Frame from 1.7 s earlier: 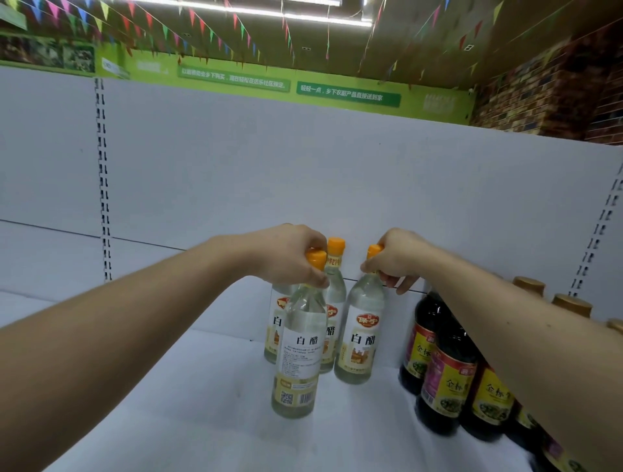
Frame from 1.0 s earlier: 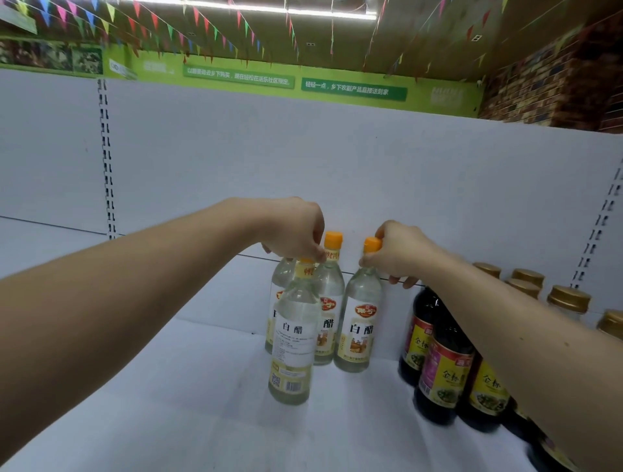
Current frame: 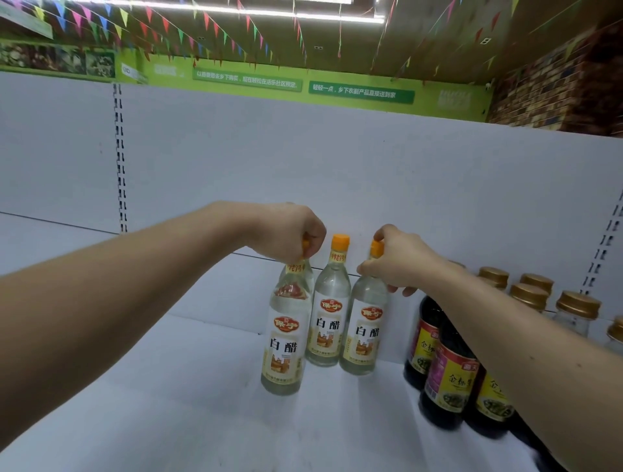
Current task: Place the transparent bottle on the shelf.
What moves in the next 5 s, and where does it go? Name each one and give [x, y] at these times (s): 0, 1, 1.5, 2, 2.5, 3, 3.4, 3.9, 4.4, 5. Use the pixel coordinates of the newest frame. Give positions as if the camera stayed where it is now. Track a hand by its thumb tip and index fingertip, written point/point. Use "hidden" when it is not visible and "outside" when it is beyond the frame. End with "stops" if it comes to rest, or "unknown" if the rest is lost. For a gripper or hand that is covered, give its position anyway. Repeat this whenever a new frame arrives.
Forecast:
left hand: [289, 249]/[309, 255] [302, 264]/[299, 247] [303, 262]/[310, 252] [310, 325]/[304, 305] outside/[284, 456] unknown
right hand: [360, 267]/[378, 240] [360, 276]/[377, 235] [362, 275]/[371, 257] [348, 345]/[358, 333] [362, 465]/[355, 421] outside unknown

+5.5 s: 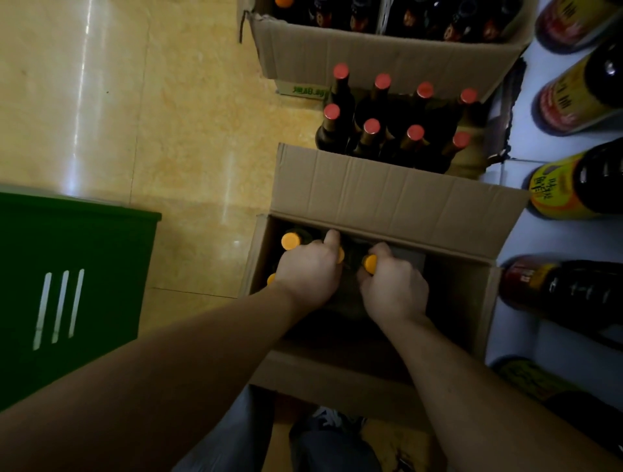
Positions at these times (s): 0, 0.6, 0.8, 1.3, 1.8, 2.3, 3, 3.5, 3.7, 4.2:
clear vinegar bottle with orange cap: [340, 256] [344, 292] [342, 319] hidden hidden hidden hidden hidden hidden hidden
clear vinegar bottle with orange cap: [369, 264] [398, 319] [439, 390] hidden hidden hidden hidden hidden hidden hidden
left hand: [340, 254]/[336, 235] [332, 306]/[349, 249] [333, 367]/[350, 264] unknown
right hand: [362, 265]/[371, 249] [400, 338]/[417, 309] [468, 467]/[499, 386] unknown

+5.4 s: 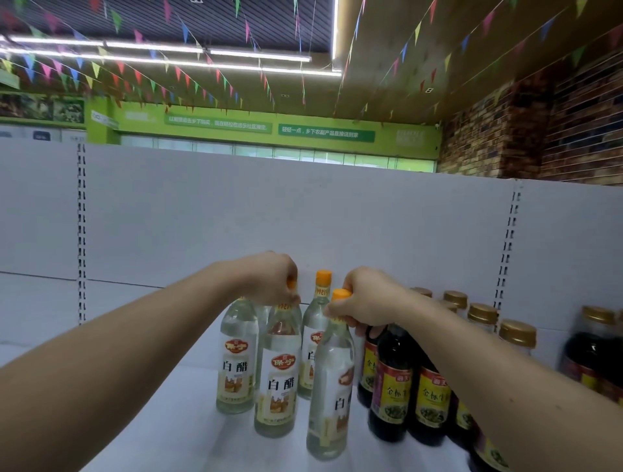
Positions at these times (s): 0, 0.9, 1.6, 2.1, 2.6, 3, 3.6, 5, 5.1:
clear vinegar bottle with orange cap: [280, 370] [280, 356] [277, 356] [283, 354] [283, 354] [283, 354] [283, 354] hidden hidden
clear vinegar bottle with orange cap: [332, 384] [320, 362] [317, 360] [320, 351] [320, 351] [320, 351] [320, 351] hidden hidden
left hand: [299, 295]/[288, 289] [298, 291]/[292, 283] [293, 285]/[290, 281] [288, 293]/[281, 269] [308, 430]/[283, 387] outside unknown
right hand: [323, 309]/[346, 311] [313, 287]/[332, 290] [307, 287]/[331, 290] [329, 307]/[344, 290] [348, 424]/[338, 391] outside/[289, 464] unknown

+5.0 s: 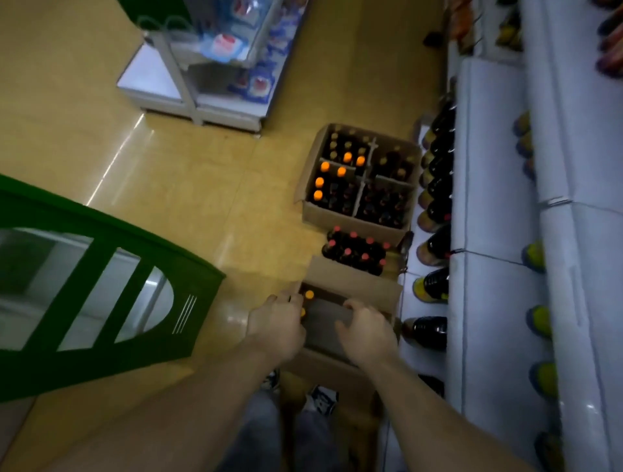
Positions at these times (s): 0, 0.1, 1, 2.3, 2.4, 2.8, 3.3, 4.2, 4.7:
clear vinegar bottle with orange cap: hidden hidden hidden hidden hidden hidden [351, 316] [405, 246] [554, 147]
clear vinegar bottle with orange cap: [303, 312] [303, 312] [299, 313] [321, 314] [326, 314] [350, 317] [402, 327] [530, 292] outside
left hand: [300, 320]/[300, 296] [299, 321]/[298, 300] [301, 339]/[298, 326] [310, 322]/[310, 318] [313, 322]/[312, 317] [331, 315]/[326, 302] [372, 301]/[360, 281] [479, 193]/[446, 186] outside
right hand: [336, 317]/[345, 299] [330, 317]/[338, 300] [303, 315]/[298, 304] [325, 314]/[332, 311] [330, 313]/[338, 311] [361, 313]/[367, 312] [411, 296]/[427, 302] [612, 201]/outside unknown

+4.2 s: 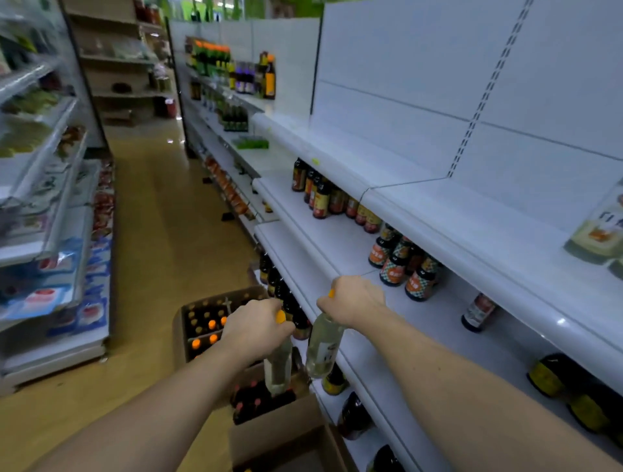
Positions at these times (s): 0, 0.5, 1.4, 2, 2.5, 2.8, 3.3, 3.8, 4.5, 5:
clear vinegar bottle with orange cap: [278, 358] [286, 305] [530, 240] outside outside outside outside outside outside outside
clear vinegar bottle with orange cap: [324, 343] [341, 290] outside outside outside outside outside outside stops
left hand: [290, 318]/[277, 323] [309, 249]/[285, 248] [575, 145]/[539, 145] outside outside outside outside outside outside outside
right hand: [325, 298]/[342, 301] [350, 234]/[370, 238] outside outside outside outside outside outside outside outside

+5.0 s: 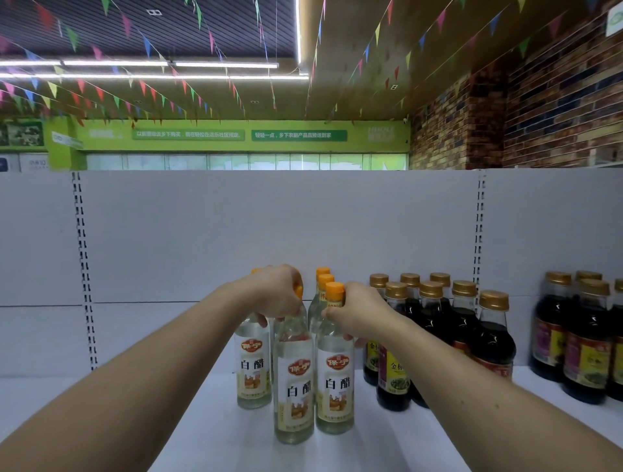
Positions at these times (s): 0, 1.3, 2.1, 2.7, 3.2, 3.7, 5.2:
clear vinegar bottle with orange cap: [294, 375] [291, 366] [322, 371] hidden hidden hidden hidden
clear vinegar bottle with orange cap: [335, 368] [331, 365] [359, 358] hidden hidden hidden hidden
left hand: [293, 307]/[298, 290] [290, 309]/[282, 307] outside/[262, 465] unknown
right hand: [325, 309]/[333, 309] [320, 317]/[334, 318] [334, 448]/[325, 426] unknown

